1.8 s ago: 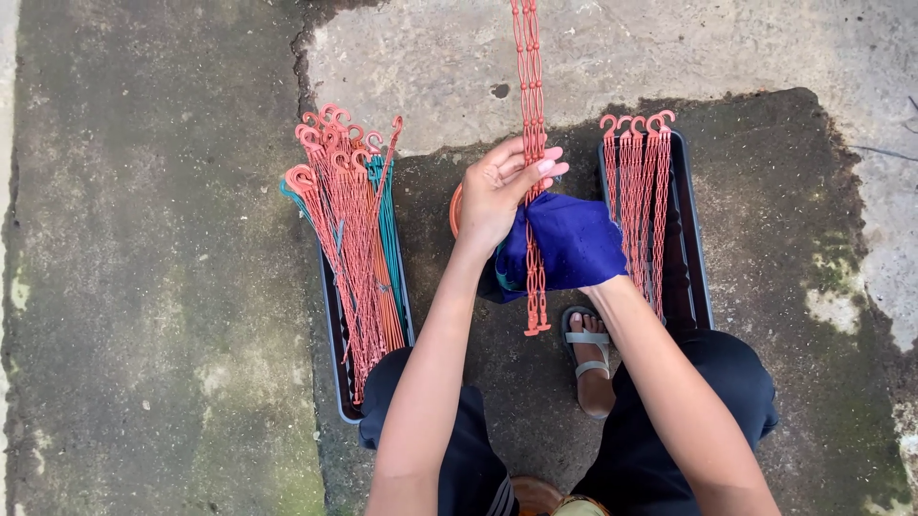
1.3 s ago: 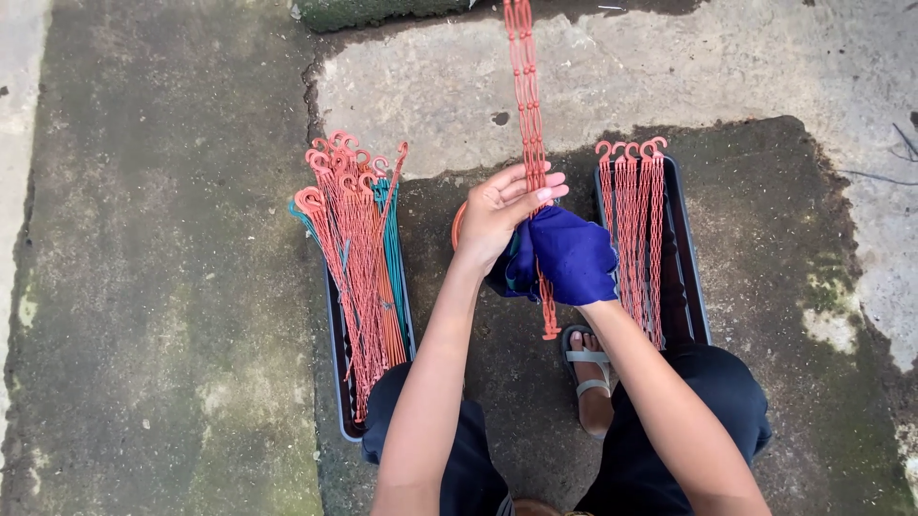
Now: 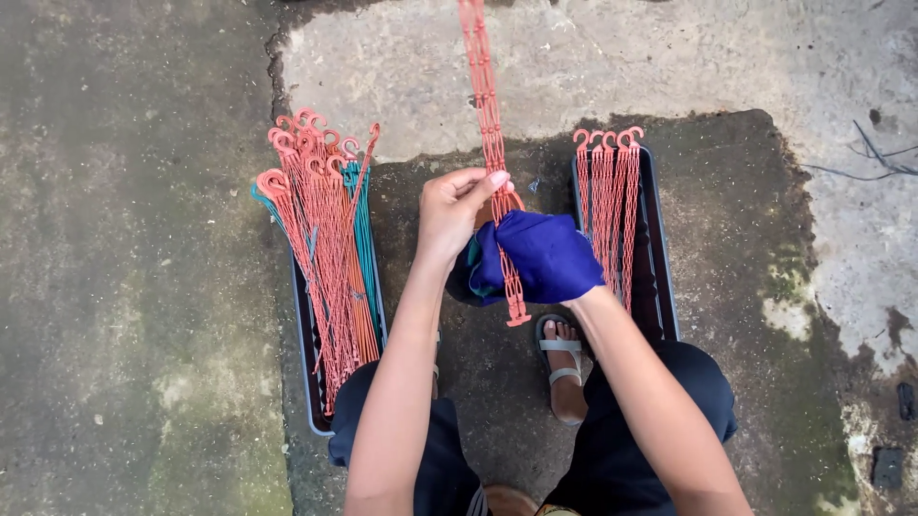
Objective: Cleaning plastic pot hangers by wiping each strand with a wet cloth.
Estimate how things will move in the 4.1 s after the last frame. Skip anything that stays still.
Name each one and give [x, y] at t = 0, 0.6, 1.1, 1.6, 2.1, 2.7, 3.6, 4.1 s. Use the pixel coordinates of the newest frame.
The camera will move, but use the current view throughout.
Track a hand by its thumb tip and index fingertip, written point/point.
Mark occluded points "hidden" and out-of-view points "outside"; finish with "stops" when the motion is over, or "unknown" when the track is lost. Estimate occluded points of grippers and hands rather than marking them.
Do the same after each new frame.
salmon plastic pot hanger: [491, 132] [472, 130] [477, 139] [485, 131] [481, 128] [472, 121] [470, 121] [453, 124]
left hand: [507, 173]/[504, 173] [499, 191]/[498, 178] [503, 197]/[500, 182] [510, 193]/[506, 180] [508, 198]/[504, 168] [495, 190]/[488, 144] [488, 199]/[478, 153] [479, 200]/[470, 155]
right hand: [506, 234]/[507, 230] [506, 232]/[504, 229] [497, 240]/[494, 237] [484, 236]/[479, 234] [497, 230]/[490, 227] [491, 237]/[483, 237] [498, 277]/[491, 250] [509, 280]/[500, 250]

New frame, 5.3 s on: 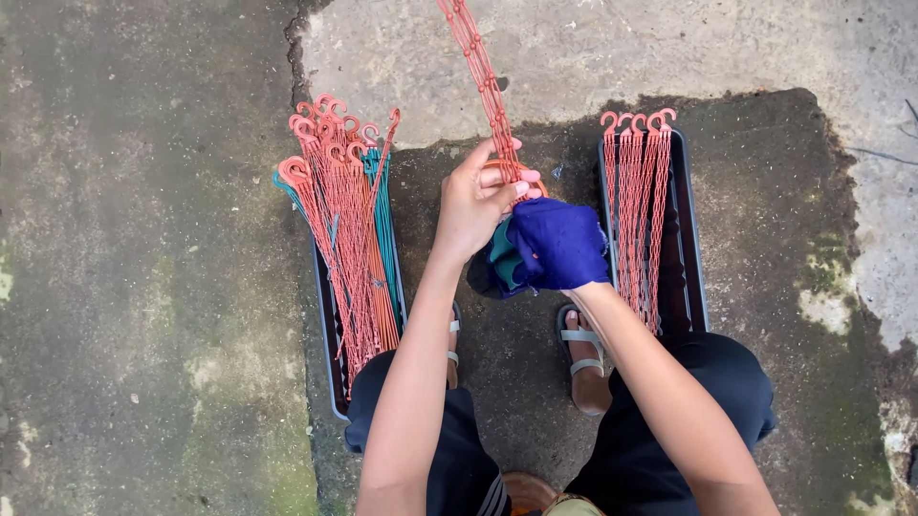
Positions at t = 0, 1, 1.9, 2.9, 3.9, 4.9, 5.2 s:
salmon plastic pot hanger: [492, 103] [479, 100] [475, 97] [471, 99] [468, 93] [517, 91] [507, 94]
left hand: [524, 189]/[520, 145] [506, 178]/[500, 119] [503, 178]/[497, 121] [500, 171]/[489, 118] [505, 171]/[491, 124] [530, 176]/[527, 120] [520, 181]/[517, 124]
right hand: [512, 234]/[528, 246] [504, 253]/[518, 233] [502, 252]/[513, 245] [528, 249]/[528, 246] [511, 268]/[527, 250] stops

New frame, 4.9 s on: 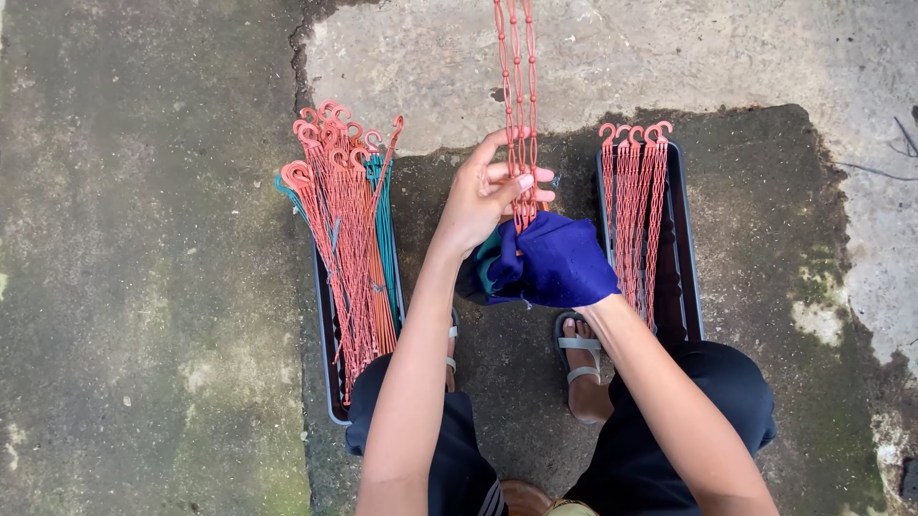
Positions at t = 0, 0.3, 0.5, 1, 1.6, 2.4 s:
salmon plastic pot hanger: [519, 100] [509, 104] [507, 104] [499, 101] [508, 101] [508, 103]
right hand: [505, 267]/[527, 265] [509, 272]/[532, 264] [514, 267]/[539, 266] [509, 247]/[524, 256] [501, 246]/[521, 243] [521, 238]/[530, 239]

